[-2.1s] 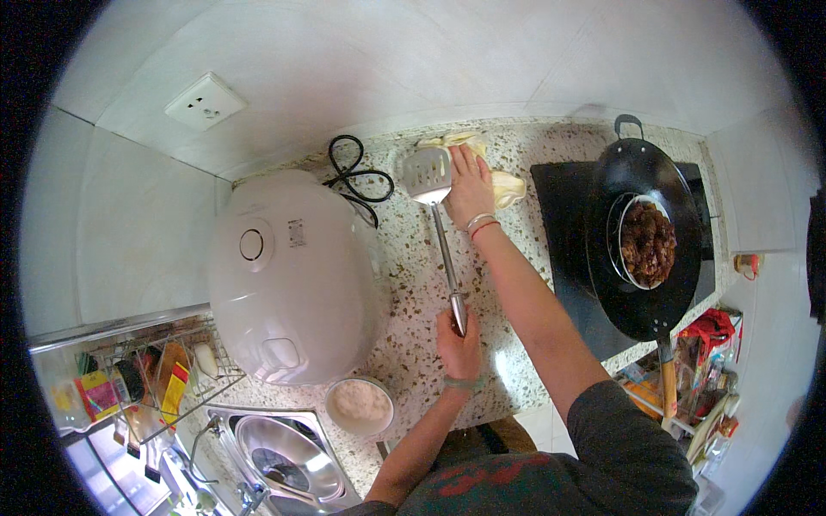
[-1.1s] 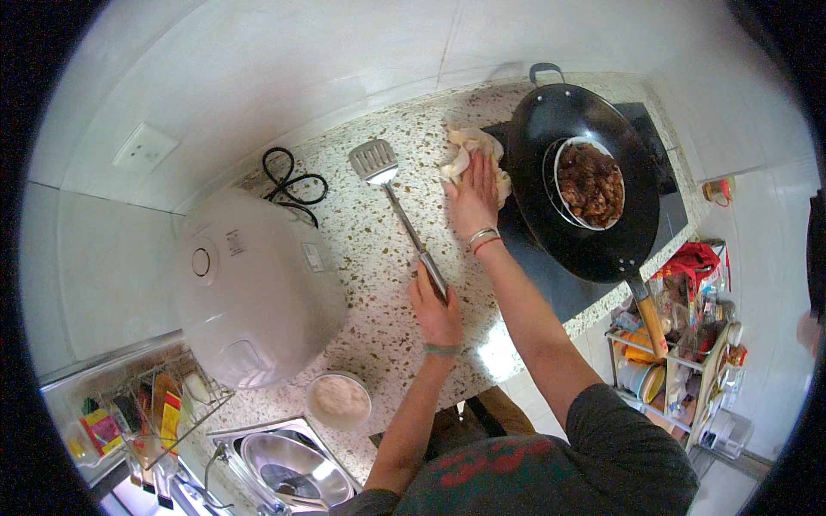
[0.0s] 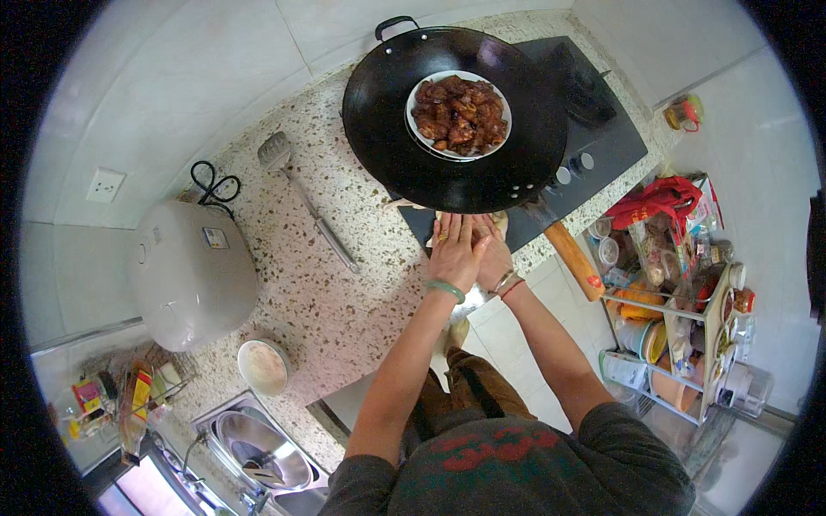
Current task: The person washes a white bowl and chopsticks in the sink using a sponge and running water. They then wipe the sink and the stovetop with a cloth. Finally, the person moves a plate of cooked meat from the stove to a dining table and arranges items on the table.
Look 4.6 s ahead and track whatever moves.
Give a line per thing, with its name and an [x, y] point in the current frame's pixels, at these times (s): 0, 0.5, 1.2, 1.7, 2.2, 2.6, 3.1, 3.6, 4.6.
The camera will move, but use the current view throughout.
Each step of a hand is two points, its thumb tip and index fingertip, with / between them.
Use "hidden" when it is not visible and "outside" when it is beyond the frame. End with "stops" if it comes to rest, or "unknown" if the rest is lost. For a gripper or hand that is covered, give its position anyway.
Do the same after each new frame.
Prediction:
pale yellow cloth: [462, 224] [491, 233] [467, 233] [502, 205] [531, 204] [571, 184] [573, 171] [511, 175] [455, 57]
left hand: [487, 237]/[466, 209] [525, 244]/[513, 216] [485, 260]/[455, 229] [526, 241]/[511, 211] [551, 233]/[524, 206] [609, 210]/[584, 187] [598, 194]/[578, 176] [540, 206]/[514, 201] [558, 134]/[531, 118]
right hand: [461, 248]/[460, 217] [494, 251]/[502, 219] [458, 276]/[449, 242] [507, 246]/[497, 224] [532, 241]/[519, 221] [590, 214]/[580, 199] [585, 170]/[572, 157] [507, 210]/[492, 184] [456, 88]/[439, 68]

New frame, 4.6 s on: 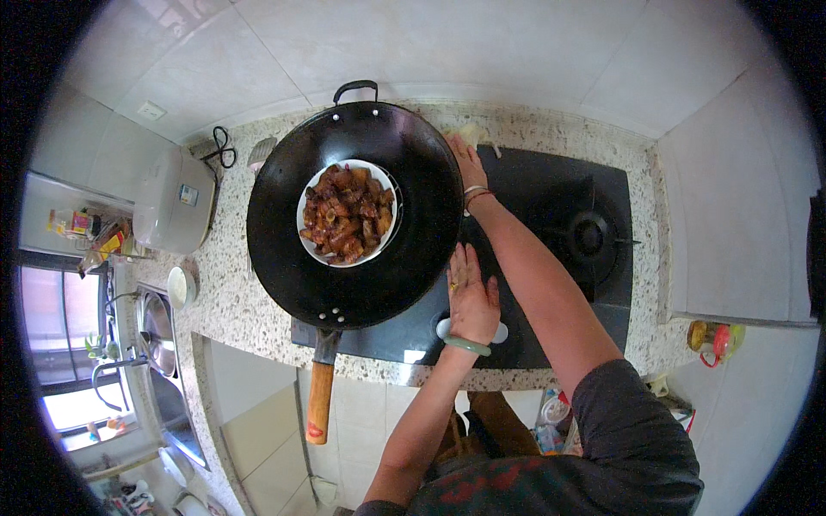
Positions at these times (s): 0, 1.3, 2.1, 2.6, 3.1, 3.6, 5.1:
pale yellow cloth: [466, 139] [496, 266] [488, 214] [536, 168] [596, 184] [616, 253] [523, 296]
left hand: [487, 282]/[464, 249] [532, 299]/[518, 272] [512, 235]/[502, 217] [574, 205]/[555, 184] [641, 257]/[636, 229] [633, 313]/[635, 287] [541, 365]/[535, 333]
right hand: [448, 173]/[441, 145] [518, 296]/[515, 272] [500, 215]/[492, 206] [544, 166]/[543, 160] [609, 187]/[605, 181] [624, 259]/[625, 255] [516, 319]/[511, 296]

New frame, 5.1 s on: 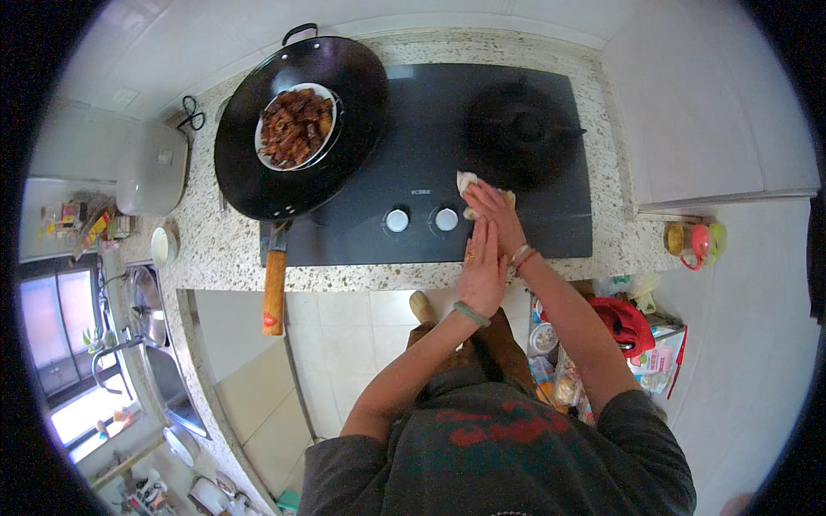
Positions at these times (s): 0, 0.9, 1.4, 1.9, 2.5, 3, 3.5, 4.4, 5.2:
pale yellow cloth: [478, 193] [445, 216] [423, 230] [424, 219] [397, 256] [426, 230] [360, 231] [299, 313] [290, 346]
left hand: [503, 257]/[490, 222] [331, 285]/[324, 261] [417, 286]/[411, 254] [408, 278]/[411, 246] [404, 298]/[401, 272] [412, 287]/[416, 256] [355, 290]/[352, 262] [286, 306]/[287, 298] [257, 347]/[260, 338]
right hand: [474, 217]/[465, 194] [330, 285]/[325, 274] [425, 255]/[429, 242] [417, 249]/[418, 219] [402, 278]/[392, 252] [419, 259]/[418, 229] [358, 256]/[358, 226] [317, 312]/[323, 300] [308, 317]/[312, 302]

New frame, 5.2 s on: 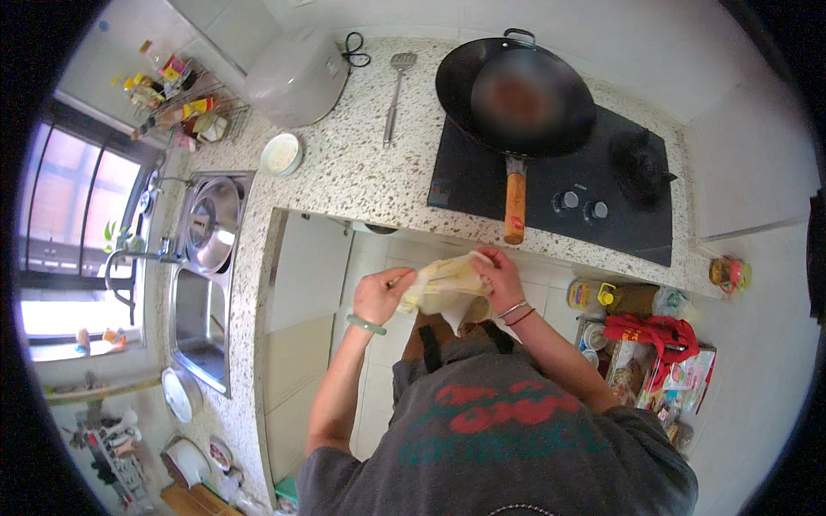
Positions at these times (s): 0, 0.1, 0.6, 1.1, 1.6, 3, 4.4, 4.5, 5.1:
pale yellow cloth: [445, 286] [434, 283] [369, 242] [351, 223] [396, 181] [585, 108] [556, 93] [562, 100] [566, 110]
left hand: [413, 277]/[412, 272] [394, 262]/[398, 255] [325, 237]/[321, 207] [323, 245]/[323, 230] [369, 181]/[371, 164] [601, 141]/[586, 127] [594, 111]/[587, 103] stops
right hand: [476, 261]/[476, 250] [468, 266]/[468, 257] [426, 236]/[434, 218] [393, 210]/[398, 200] [440, 158]/[426, 158] [599, 82]/[589, 90] [546, 80]/[548, 84] [549, 86]/[550, 88] [543, 94]/[552, 96]

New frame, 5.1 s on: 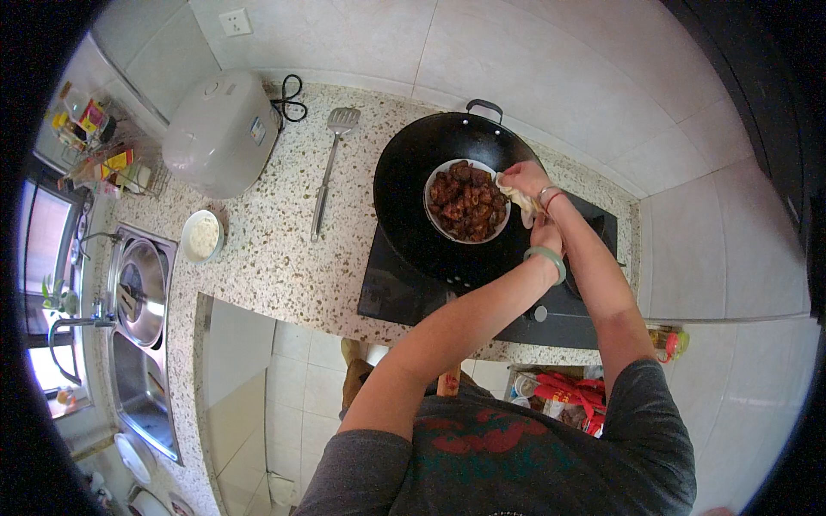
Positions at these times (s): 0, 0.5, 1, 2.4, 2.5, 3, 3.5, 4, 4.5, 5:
pale yellow cloth: [519, 199] [519, 203] [524, 207] [522, 204] [519, 202] [530, 199] [425, 196] [333, 272] [338, 279] [335, 296]
white plate of cooked meat: [466, 201] [465, 201] [467, 201] [468, 201] [463, 198] [472, 181] [322, 207] [274, 270] [283, 259] [278, 259]
left hand: [553, 216]/[552, 206] [547, 223]/[542, 212] [547, 225]/[541, 216] [435, 222]/[441, 216] [428, 221]/[434, 219] [421, 188]/[427, 192] [280, 228]/[289, 229] [248, 278]/[252, 279] [252, 262]/[258, 260] [315, 328]/[323, 315]
right hand: [497, 180]/[506, 179] [494, 182]/[504, 183] [495, 182]/[504, 184] [496, 182]/[503, 186] [491, 177]/[498, 180] [508, 165]/[512, 169] [380, 161]/[395, 164] [311, 250]/[323, 247] [325, 251]/[332, 254] [353, 267]/[333, 272]

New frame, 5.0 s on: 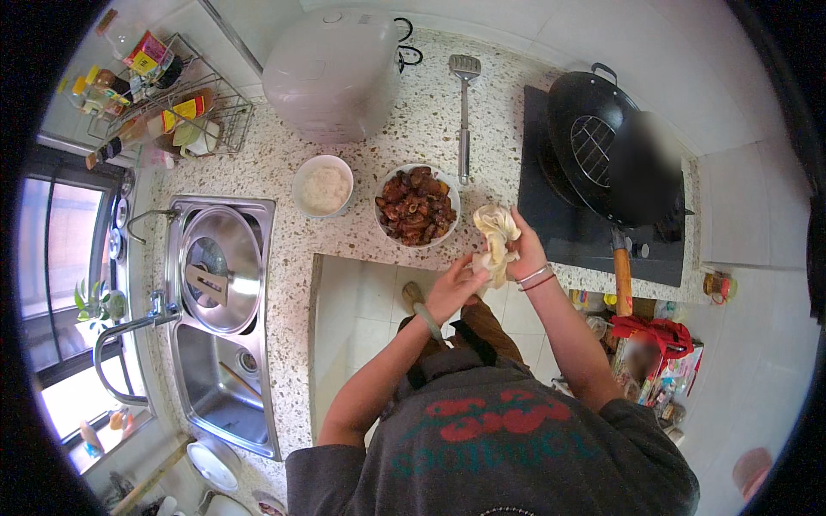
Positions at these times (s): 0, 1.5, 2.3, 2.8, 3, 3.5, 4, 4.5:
pale yellow cloth: [494, 239] [416, 251] [417, 257] [415, 260] [417, 261] [421, 261] [419, 266] [415, 315]
white plate of cooked meat: [417, 205] [417, 205] [417, 205] [417, 208] [417, 208] [419, 208] [416, 219] [380, 286]
left hand: [482, 272]/[477, 260] [355, 226]/[348, 218] [357, 226]/[357, 227] [362, 214]/[369, 217] [364, 216]/[373, 216] [380, 219]/[381, 213] [376, 233]/[378, 224] [349, 318]/[347, 304]
right hand: [513, 208]/[492, 214] [484, 234]/[479, 240] [482, 211]/[485, 215] [470, 197]/[469, 199] [471, 193]/[467, 198] [462, 203]/[461, 207] [463, 210]/[463, 211] [423, 246]/[421, 244]

